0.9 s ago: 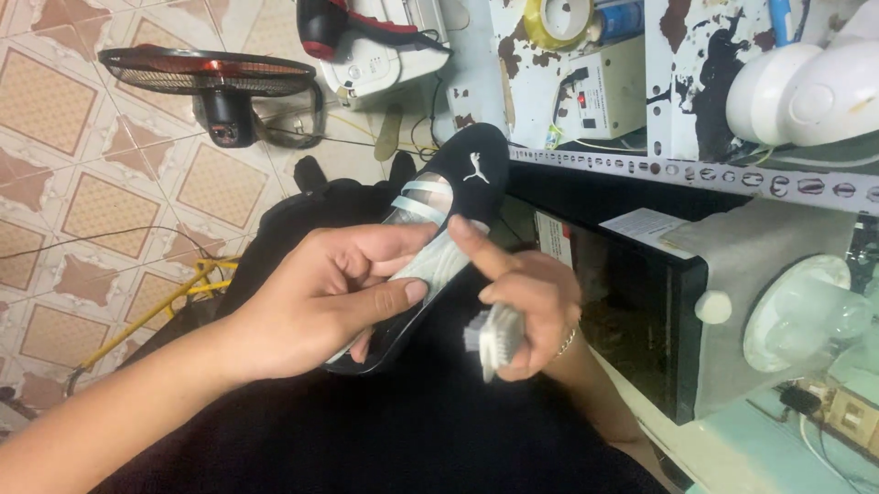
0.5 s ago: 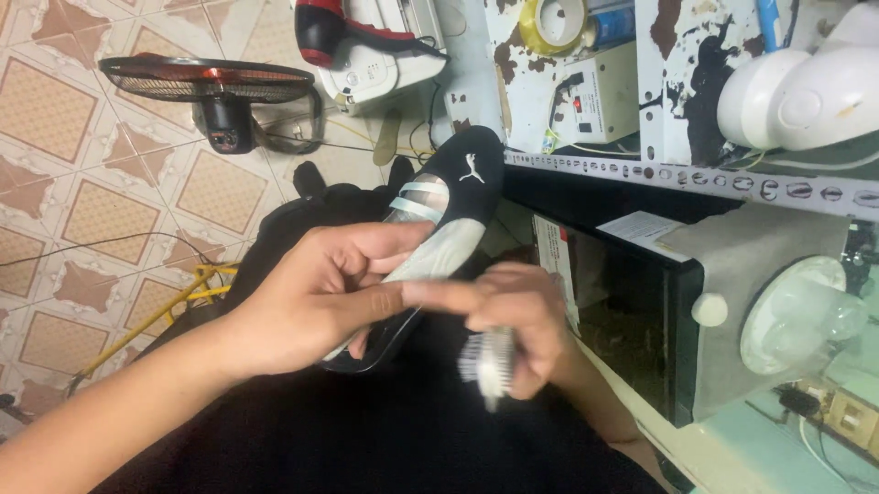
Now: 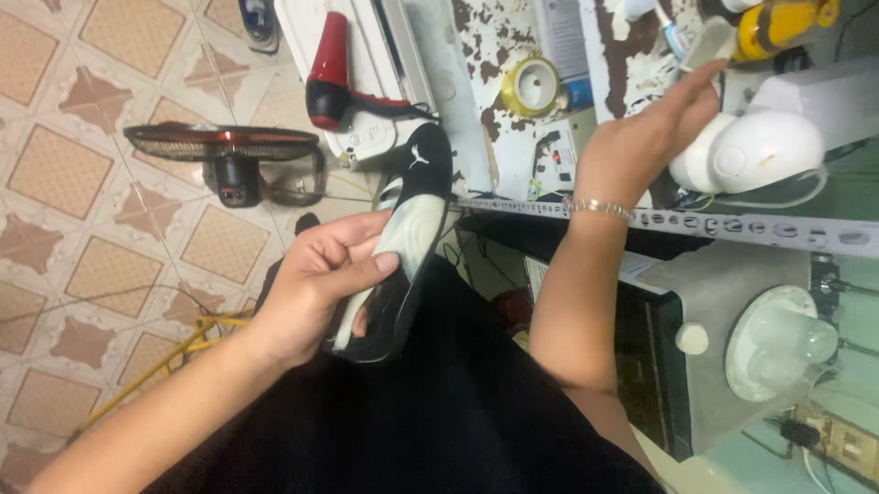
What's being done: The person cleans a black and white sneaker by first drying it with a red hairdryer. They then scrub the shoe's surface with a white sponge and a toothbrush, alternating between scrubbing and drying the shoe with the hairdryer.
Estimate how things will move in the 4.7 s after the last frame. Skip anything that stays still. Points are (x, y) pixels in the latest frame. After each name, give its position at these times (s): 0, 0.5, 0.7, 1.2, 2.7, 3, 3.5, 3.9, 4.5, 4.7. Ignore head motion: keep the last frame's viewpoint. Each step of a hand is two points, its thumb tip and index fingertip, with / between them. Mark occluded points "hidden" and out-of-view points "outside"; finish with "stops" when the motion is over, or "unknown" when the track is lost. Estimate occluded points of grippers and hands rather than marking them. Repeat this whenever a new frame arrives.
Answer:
black and white sneaker: (402, 247) (370, 246) (387, 252) (462, 280) (439, 294) (443, 293) (436, 298) (436, 295) (437, 291) (440, 286)
round white sponge: (692, 338) (692, 338) (701, 329) (606, 327) (481, 271) (490, 264) (467, 283) (486, 264) (479, 267) (489, 247)
left hand: (392, 267)/(412, 220) (354, 228)/(370, 236) (366, 239)/(387, 229) (452, 299)/(478, 268) (444, 309)/(470, 281) (444, 310)/(471, 278) (447, 307)/(472, 282) (444, 311)/(469, 283) (444, 313)/(468, 281) (443, 309)/(467, 274)
right hand: (639, 118)/(721, 63) (516, 266)/(516, 268) (674, 315)/(689, 319) (584, 316)/(615, 309) (461, 285)/(476, 261) (473, 282)/(482, 256) (452, 292)/(466, 267) (478, 268)/(484, 249) (484, 267)/(490, 243) (478, 266)/(481, 244)

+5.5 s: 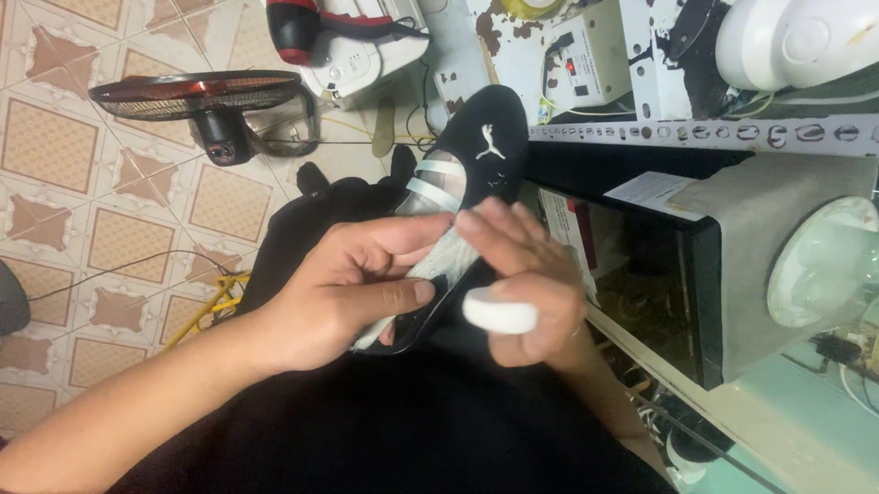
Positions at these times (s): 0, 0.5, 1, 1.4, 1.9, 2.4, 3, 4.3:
black and white sneaker: (446, 226) (450, 232) (427, 214) (347, 120) (235, 107) (253, 185) (290, 133) (311, 155)
round white sponge: (499, 313) (498, 361) (459, 303) (584, 32) outside outside outside outside
small dark jar with white lid: hidden hidden hidden outside outside outside outside (505, 174)
left hand: (420, 295)/(464, 226) (402, 312)/(457, 224) (375, 290)/(449, 206) (350, 182)/(357, 118) (244, 151)/(243, 81) (234, 165)/(245, 165) (275, 180)/(282, 111) (277, 215)/(294, 148)
right hand: (491, 289)/(520, 271) (442, 345)/(463, 334) (492, 281)/(499, 248) (578, 60)/(613, 26) outside outside outside (501, 176)/(526, 170)

